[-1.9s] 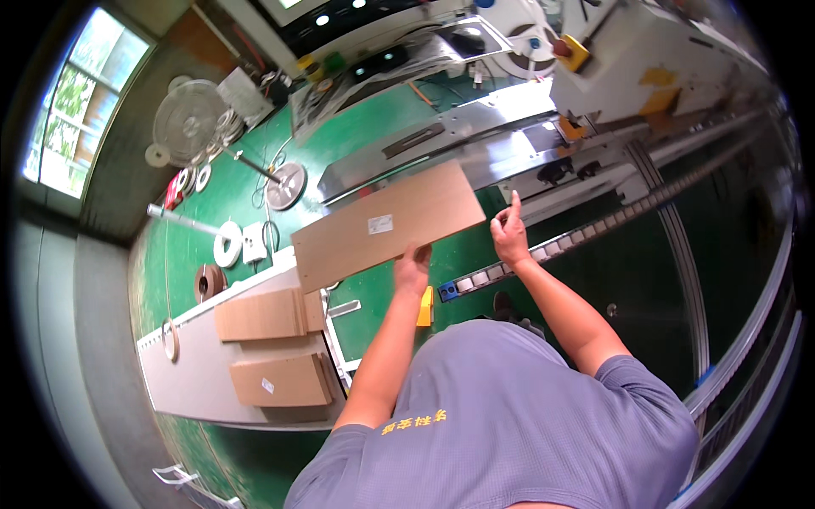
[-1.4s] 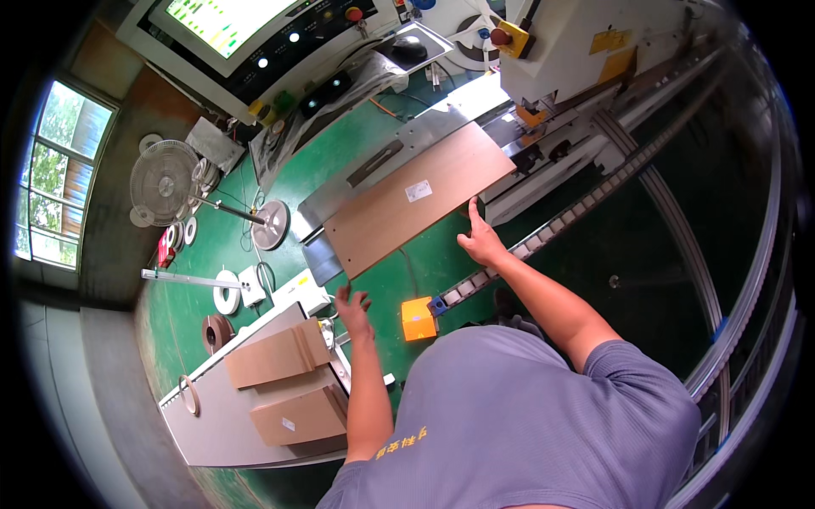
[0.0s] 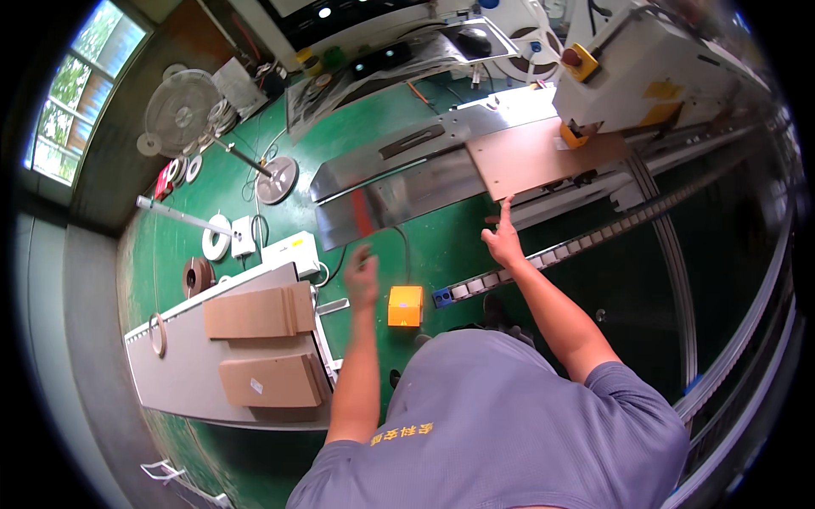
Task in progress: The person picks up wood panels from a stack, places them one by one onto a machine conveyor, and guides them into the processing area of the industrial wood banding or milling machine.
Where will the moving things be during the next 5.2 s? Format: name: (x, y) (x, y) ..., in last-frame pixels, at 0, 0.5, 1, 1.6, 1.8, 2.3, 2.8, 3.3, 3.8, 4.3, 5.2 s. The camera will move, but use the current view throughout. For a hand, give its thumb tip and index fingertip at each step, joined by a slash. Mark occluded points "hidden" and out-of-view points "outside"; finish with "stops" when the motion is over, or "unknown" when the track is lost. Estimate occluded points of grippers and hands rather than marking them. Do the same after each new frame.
wood panel with white label: (548, 155) (571, 148) (571, 148) hidden hidden hidden hidden hidden hidden hidden hidden
wood panel with white label: (267, 382) (270, 395) (328, 391) (396, 233) (447, 202) (471, 187) (510, 169) (542, 137) (307, 342) (307, 342) hidden
wood panel with white label: hidden hidden (268, 380) (268, 380) (268, 380) (268, 380) (268, 380) (268, 380) (275, 377) (315, 390) (279, 359)
wood panel with white label: hidden hidden hidden hidden hidden hidden hidden hidden hidden (322, 360) (301, 372)
left hand: (368, 267)/(358, 255) (305, 394)/(302, 404) (333, 401)/(334, 394) (396, 251)/(399, 243) (446, 225)/(453, 224) (369, 262)/(368, 254) (413, 262)/(417, 253) (461, 234)/(466, 219) (300, 385)/(299, 396) (347, 399)/(353, 397) (300, 382)/(296, 375)
right hand: (489, 232)/(516, 197) (489, 231)/(491, 195) (494, 230)/(496, 194) (510, 213)/(532, 201) (499, 215)/(523, 201) (477, 226)/(506, 199) (478, 227)/(509, 200) (486, 225)/(515, 195) (497, 224)/(506, 192) (503, 223)/(509, 192) (496, 223)/(498, 204)

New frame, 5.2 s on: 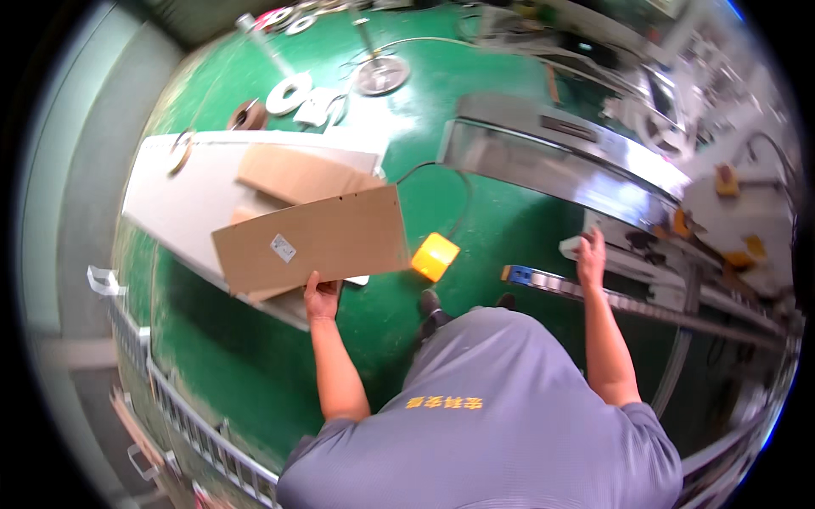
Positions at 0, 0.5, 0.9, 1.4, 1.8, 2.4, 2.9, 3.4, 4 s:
wood panel with white label: (313, 239) (533, 185) (594, 188) (620, 198) (650, 208) (659, 221) (701, 251) (701, 251) hidden
wood panel with white label: (324, 265) (309, 265) (309, 265) (309, 265) (309, 265) (291, 261) (332, 281) (437, 208) (620, 197)
left hand: (315, 274)/(314, 264) (520, 208)/(521, 204) (517, 211)/(518, 201) (513, 228)/(519, 223) (560, 232)/(569, 225) (342, 277)/(356, 283) (370, 291)/(376, 288) (412, 235)/(413, 225) (525, 202)/(528, 205)
right hand: (583, 240)/(592, 225) (598, 237)/(612, 238) (581, 230)/(607, 228) (579, 230)/(609, 230) (581, 233)/(611, 232) (629, 233)/(643, 234) (592, 256)/(607, 236) (586, 255)/(608, 241) (574, 241)/(602, 224)

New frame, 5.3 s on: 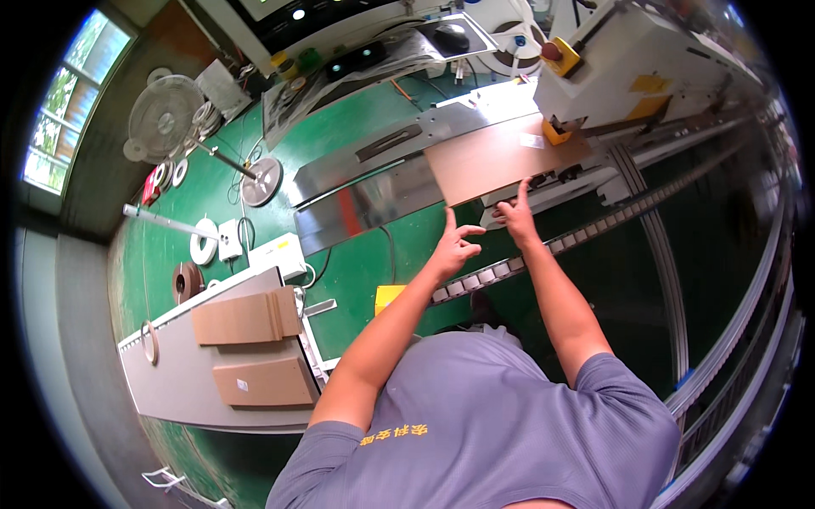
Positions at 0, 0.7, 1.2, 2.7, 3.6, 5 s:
wood panel with white label: (507, 155) (556, 158) (584, 169) hidden hidden hidden
wood panel with white label: (262, 383) (257, 380) (301, 390) (418, 186) (429, 185) (501, 159)
left hand: (476, 245)/(465, 212) (302, 371)/(297, 385) (356, 382)/(359, 381) (389, 226)/(399, 232) (369, 270)/(362, 258) (442, 252)/(449, 237)
right hand: (503, 204)/(531, 180) (541, 167)/(544, 169) (429, 255)/(416, 241) (478, 215)/(500, 190) (466, 221)/(493, 194) (466, 225)/(496, 194)

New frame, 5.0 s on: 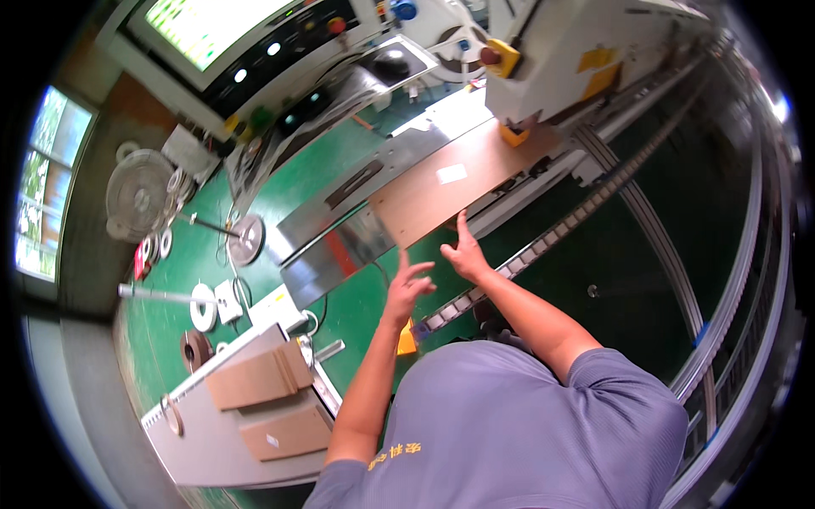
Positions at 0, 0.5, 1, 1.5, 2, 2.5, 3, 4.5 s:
wood panel with white label: (461, 177) (495, 159) (550, 142) hidden hidden hidden hidden hidden
wood panel with white label: (287, 433) (287, 433) (292, 429) (331, 434) (280, 404) (363, 277) (400, 221) (469, 168)
left hand: (427, 280)/(430, 264) (384, 324)/(389, 320) (344, 425)/(353, 415) (377, 408)/(377, 402) (351, 369)/(347, 362) (321, 331)/(326, 321) (337, 295)/(342, 293) (409, 271)/(412, 263)
right hand: (445, 247)/(467, 209) (455, 237)/(472, 200) (465, 234)/(456, 203) (453, 245)/(443, 229) (366, 337)/(362, 333) (459, 226)/(460, 222) (444, 238)/(470, 204) (442, 240)/(466, 205)

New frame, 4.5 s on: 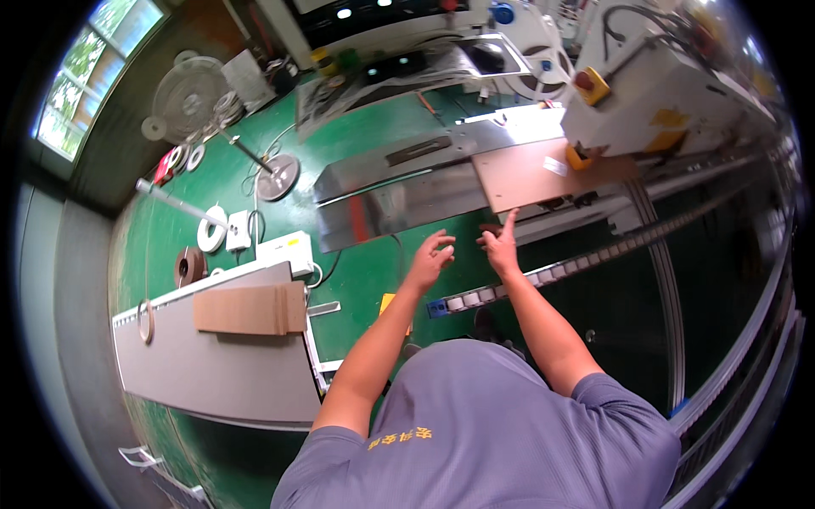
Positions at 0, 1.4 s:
wood panel with white label: (550, 172) (632, 194)
plain wood panel: (236, 310) (310, 324)
left hand: (450, 249)/(454, 242) (299, 344)/(309, 334)
right hand: (488, 233)/(520, 209) (477, 273)/(466, 256)

